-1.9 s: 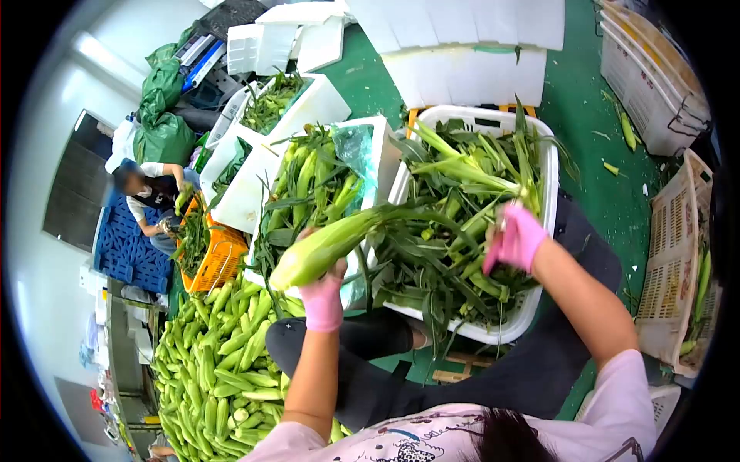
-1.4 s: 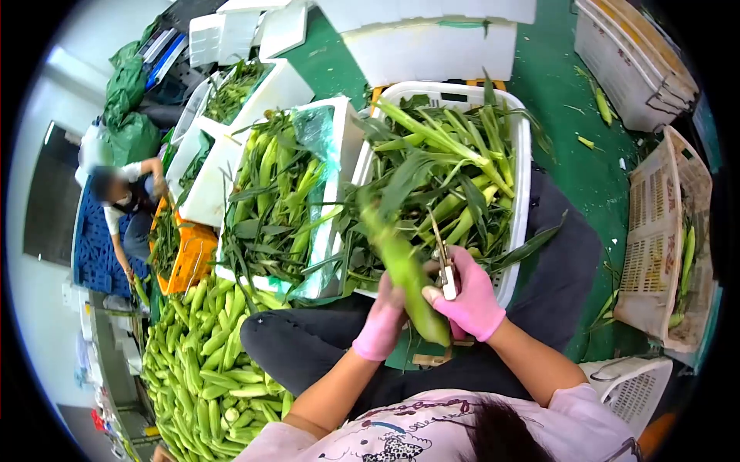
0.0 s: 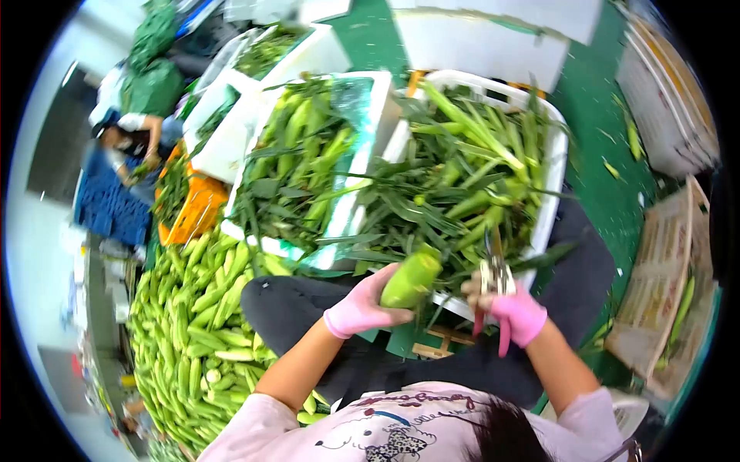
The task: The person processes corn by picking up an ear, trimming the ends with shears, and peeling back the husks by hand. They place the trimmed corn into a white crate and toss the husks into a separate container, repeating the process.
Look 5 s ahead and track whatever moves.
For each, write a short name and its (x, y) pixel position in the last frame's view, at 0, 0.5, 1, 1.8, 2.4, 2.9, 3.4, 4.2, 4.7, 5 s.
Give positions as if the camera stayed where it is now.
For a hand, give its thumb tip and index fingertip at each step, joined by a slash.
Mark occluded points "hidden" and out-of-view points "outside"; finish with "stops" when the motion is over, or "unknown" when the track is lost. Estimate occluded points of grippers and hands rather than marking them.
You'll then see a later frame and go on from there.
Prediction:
pruning shears with red handles: (496, 277) (443, 352) (466, 320) (485, 269) (499, 288) (489, 285) (491, 193) (519, 286) (488, 298) (494, 278)
green ear of corn: (410, 280) (181, 350) hidden hidden hidden hidden hidden hidden hidden hidden
green ear of corn: hidden hidden (297, 123) (407, 241) (445, 283) (419, 285) (291, 193) (498, 245) (435, 281) (413, 289)
left hand: (411, 318)/(419, 275) (169, 347)/(178, 343) (310, 143)/(307, 136) (364, 239)/(417, 255) (418, 349)/(433, 301) (388, 292)/(438, 277) (331, 233)/(359, 209) (426, 191)/(413, 188) (427, 314)/(430, 283) (401, 293)/(425, 274)
right hand: (484, 301)/(477, 277) (436, 376)/(421, 349) (461, 346)/(442, 325) (480, 302)/(475, 254) (510, 308)/(493, 262) (491, 320)/(480, 312) (502, 174)/(492, 179) (488, 301)/(504, 269) (470, 327)/(478, 274) (479, 307)/(470, 293)

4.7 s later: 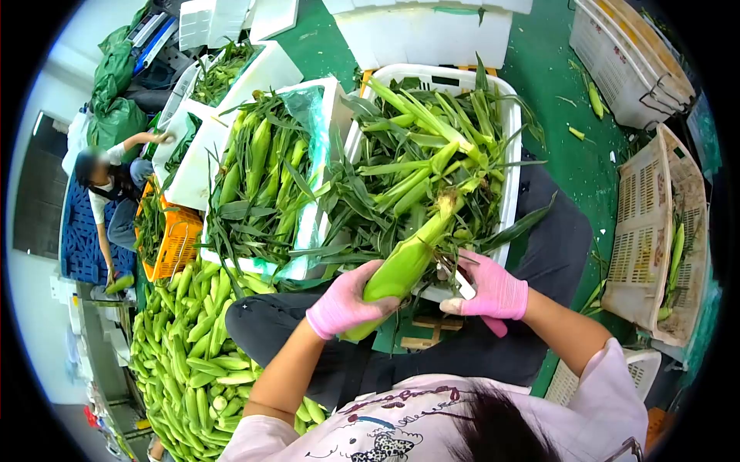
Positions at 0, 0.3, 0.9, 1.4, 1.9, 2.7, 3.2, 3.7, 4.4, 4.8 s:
pruning shears with red handles: (458, 281) (457, 259) (417, 311) (429, 275) (437, 264) (461, 302) (376, 323) (427, 332) (433, 226) (444, 243)
green ear of corn: (397, 271) (374, 282) (369, 279) (375, 308) (366, 307) (356, 342) (191, 369) hidden hidden hidden
green ear of corn: (258, 154) (258, 154) (258, 154) (258, 154) (258, 154) (258, 154) (258, 154) (258, 154) (327, 221) (383, 260)
left hand: (396, 306)/(396, 275) (363, 288)/(388, 267) (387, 312)/(372, 264) (389, 326)/(380, 282) (365, 312)/(353, 275) (330, 335)/(372, 321) (189, 380)/(200, 367) (213, 206)/(218, 199) (308, 240)/(332, 219) (383, 316)/(377, 264)
right hand: (444, 312)/(445, 258) (445, 290)/(436, 278) (406, 345)/(403, 309) (407, 308)/(408, 286) (415, 303)/(406, 275) (423, 336)/(433, 301) (380, 357)/(386, 340) (410, 347)/(406, 332) (428, 262)/(424, 221) (453, 268)/(434, 224)

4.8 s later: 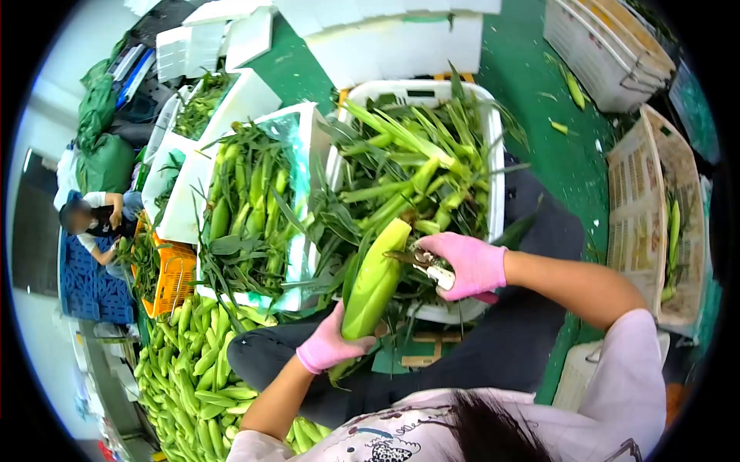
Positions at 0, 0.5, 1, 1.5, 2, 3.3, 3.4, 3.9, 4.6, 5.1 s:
pruning shears with red handles: (430, 267) (438, 276) (442, 295) (411, 324) (437, 306) (450, 326) (453, 323) (456, 325) (476, 248) (444, 257)
green ear of corn: (372, 289) (374, 281) (337, 316) (370, 301) (367, 342) hidden hidden hidden hidden hidden
green ear of corn: hidden hidden hidden hidden hidden (251, 217) (251, 217) (209, 206) (362, 210) (374, 256)
left hand: (376, 344)/(366, 293) (354, 322)/(363, 280) (307, 290)/(292, 277) (375, 314)/(369, 286) (356, 364)/(386, 334) (199, 244)/(199, 237) (238, 215)/(236, 212) (225, 221)/(205, 209) (387, 256)/(359, 208) (391, 297)/(355, 251)
right hand: (442, 291)/(419, 248) (437, 303)/(421, 301) (439, 318)/(428, 311) (398, 352)/(402, 311) (436, 331)/(428, 297) (435, 358)/(423, 340) (432, 354)/(421, 336) (443, 347)/(425, 329) (467, 281)/(471, 219) (448, 293)/(433, 234)

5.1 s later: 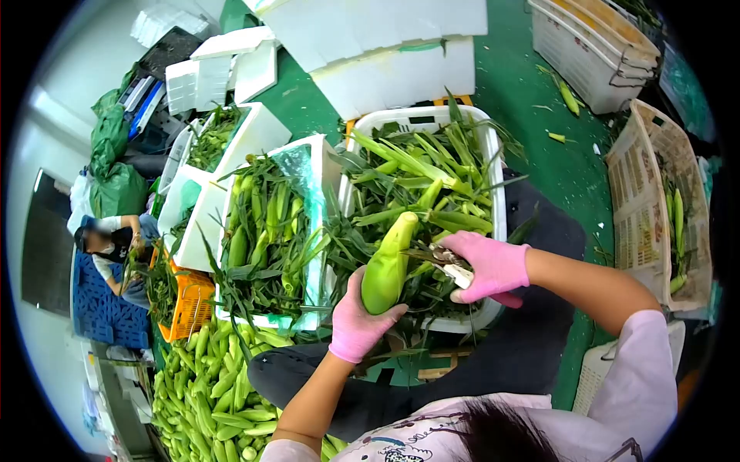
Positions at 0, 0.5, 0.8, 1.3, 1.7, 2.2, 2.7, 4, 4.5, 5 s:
pruning shears with red handles: (449, 266) (445, 283) (432, 286) (452, 212) (443, 279) (441, 336) (414, 298) (465, 260) (504, 273) (499, 283)
green ear of corn: (386, 270) (390, 301) (381, 305) (268, 291) (309, 297) (358, 298) (355, 307) (383, 286) (460, 292) (474, 276)
left hand: (404, 306)/(369, 267) (391, 340)/(395, 288) (368, 333)/(411, 303) (278, 295)/(270, 278) (286, 323)/(298, 296) (381, 284)/(360, 266) (393, 298)/(368, 277) (407, 296)/(395, 267) (400, 301)/(399, 300) (464, 309)/(460, 284)
right hand: (455, 297)/(438, 247) (459, 302)/(441, 279) (436, 314)/(415, 313) (458, 198)/(453, 208) (430, 302)/(425, 291) (447, 359)/(422, 347) (411, 315)/(418, 279) (445, 265)/(432, 260) (465, 287)/(481, 253) (468, 293)/(496, 251)

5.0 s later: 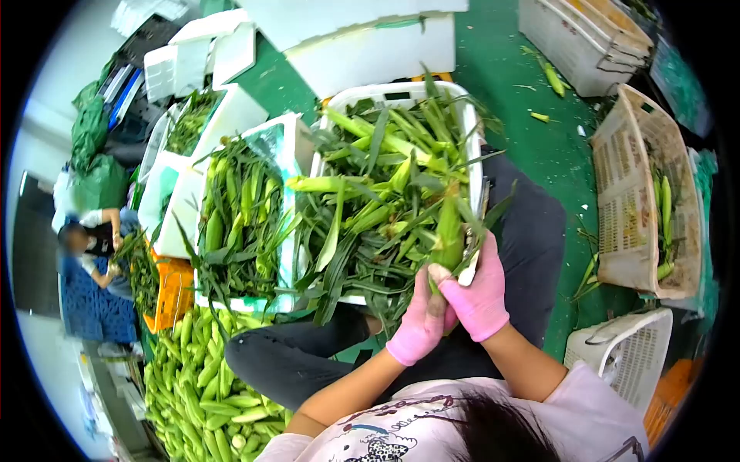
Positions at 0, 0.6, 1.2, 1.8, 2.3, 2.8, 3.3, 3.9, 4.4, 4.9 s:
pruning shears with red handles: (472, 261) (423, 314) (412, 316) (406, 334) (402, 344) (445, 320) (372, 224) (413, 245) (371, 247) (397, 255)
green ear of corn: (445, 254) (361, 330) (340, 332) (237, 442) hidden hidden hidden hidden hidden hidden
green ear of corn: (213, 231) (213, 231) (213, 231) (213, 231) (213, 231) (217, 228) (280, 217) (355, 259) (327, 256) (221, 255)
left hand: (435, 288)/(433, 262) (347, 324)/(379, 312) (323, 320)/(372, 334) (223, 445)/(225, 428) (143, 356)/(141, 344) (225, 242)/(212, 244) (254, 254)/(275, 215) (354, 307)/(357, 269) (339, 297)/(315, 248) (249, 258)/(206, 243)
right hand: (438, 272)/(468, 227) (417, 354)/(405, 301) (417, 353)/(395, 328) (355, 357)/(363, 345) (389, 363)/(393, 347) (410, 347)/(411, 327) (366, 260)/(366, 205) (421, 264)/(402, 230) (374, 284)/(350, 278) (384, 255)/(385, 262)

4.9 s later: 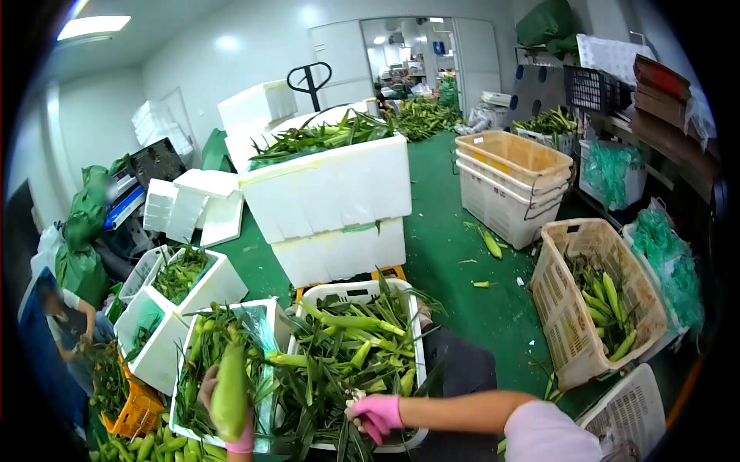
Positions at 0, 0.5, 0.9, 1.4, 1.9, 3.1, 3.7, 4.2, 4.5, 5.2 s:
pruning shears with red handles: (356, 407) (364, 435) (373, 423) (367, 419) (359, 440) (356, 431) (346, 424) (332, 461) (356, 460) (404, 452)
green ear of corn: (230, 390) (334, 421) (329, 429) (323, 429) (330, 450) (342, 455) (334, 449) outside hidden hidden
left hand: (254, 395)/(223, 379) (336, 429)/(336, 414) (340, 449)/(317, 425) (327, 450)/(313, 421) outside/(320, 432) outside/(329, 438) (289, 455)/outside outside unknown
right hand: (347, 406)/(348, 411) (358, 451)/(358, 422) (371, 442)/(368, 418) (363, 433)/(360, 428) (355, 460)/(347, 433) (357, 449)/(347, 439) (338, 441)/(334, 426) outside outside outside

